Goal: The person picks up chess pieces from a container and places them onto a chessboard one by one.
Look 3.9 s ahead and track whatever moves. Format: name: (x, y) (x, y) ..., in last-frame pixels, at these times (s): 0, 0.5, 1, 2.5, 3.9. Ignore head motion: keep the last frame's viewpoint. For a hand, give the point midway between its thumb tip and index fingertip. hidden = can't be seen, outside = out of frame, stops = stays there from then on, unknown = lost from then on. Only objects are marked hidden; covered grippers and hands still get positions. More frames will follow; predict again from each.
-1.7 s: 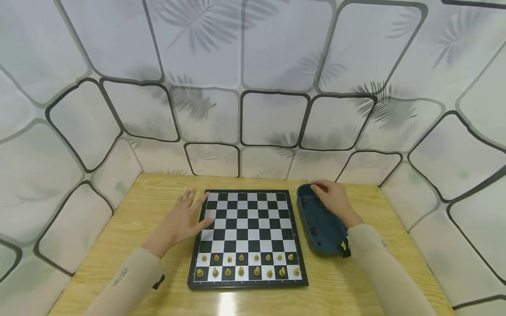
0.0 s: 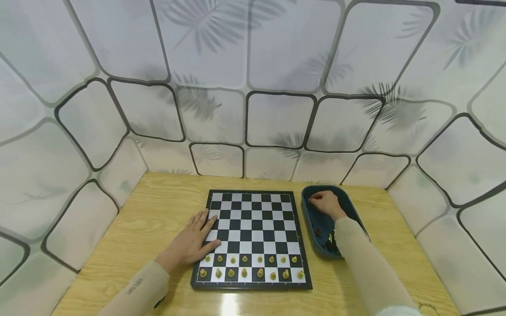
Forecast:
dark brown chess rook: (309, 201) (309, 202) (310, 201) (309, 193) (290, 184)
right hand: (310, 199) (309, 201) (308, 202) (308, 195) (287, 183)

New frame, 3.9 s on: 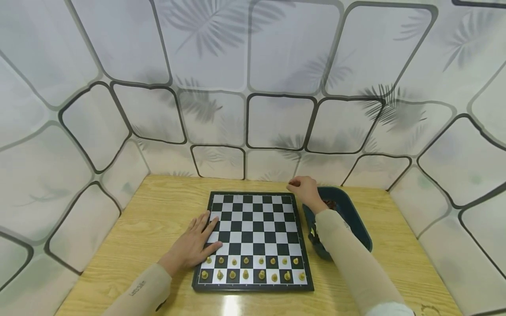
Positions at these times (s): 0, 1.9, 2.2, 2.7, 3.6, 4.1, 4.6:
dark brown chess rook: (291, 185) (287, 197) stops
right hand: (288, 185) (286, 196) (286, 196) (291, 187) (317, 190) (321, 195) (322, 198)

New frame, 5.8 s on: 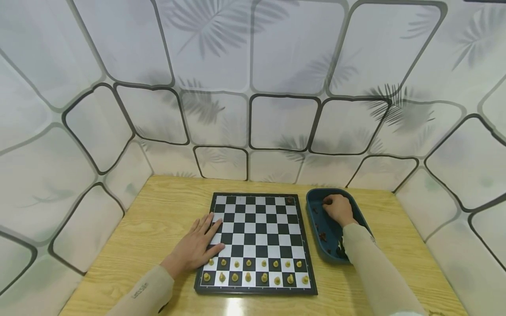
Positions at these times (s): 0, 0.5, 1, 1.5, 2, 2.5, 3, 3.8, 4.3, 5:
dark brown chess rook: (327, 202) (327, 202) (325, 198) (323, 193) (317, 185) (304, 183) (286, 183) (254, 183) (237, 187) (225, 194)
right hand: (323, 204) (322, 204) (321, 200) (318, 193) (312, 184) (299, 183) (280, 183) (248, 184) (233, 189) (221, 195)

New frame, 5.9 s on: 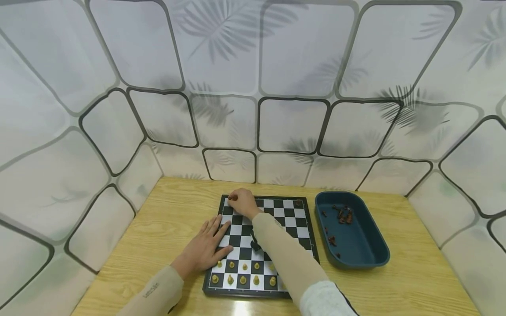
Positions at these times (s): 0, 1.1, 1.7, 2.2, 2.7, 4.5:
right hand: (229, 200) (232, 199) (260, 182) (286, 180) (304, 182) (326, 207)

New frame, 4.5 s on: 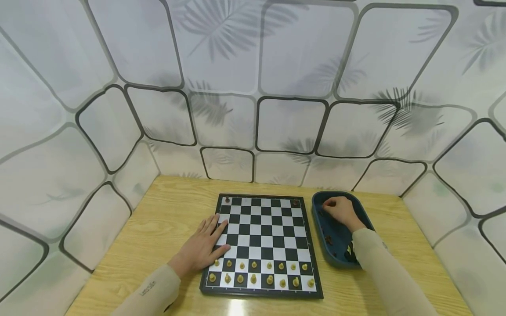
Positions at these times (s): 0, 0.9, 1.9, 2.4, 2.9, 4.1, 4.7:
dark brown chess pawn: hidden (322, 207) (324, 206) (323, 201) (320, 195) (301, 194) (298, 204)
right hand: (322, 206) (320, 210) (322, 207) (320, 201) (318, 195) (299, 194) (296, 204)

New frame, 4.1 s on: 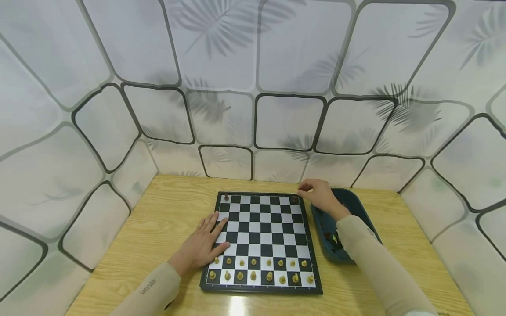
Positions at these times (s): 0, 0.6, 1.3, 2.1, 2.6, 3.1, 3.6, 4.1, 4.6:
dark brown chess pawn: (300, 191) (297, 201) (297, 207) stops
right hand: (298, 191) (295, 201) (295, 206) (295, 208) (295, 208) (299, 199) (315, 196) (320, 200) (318, 205)

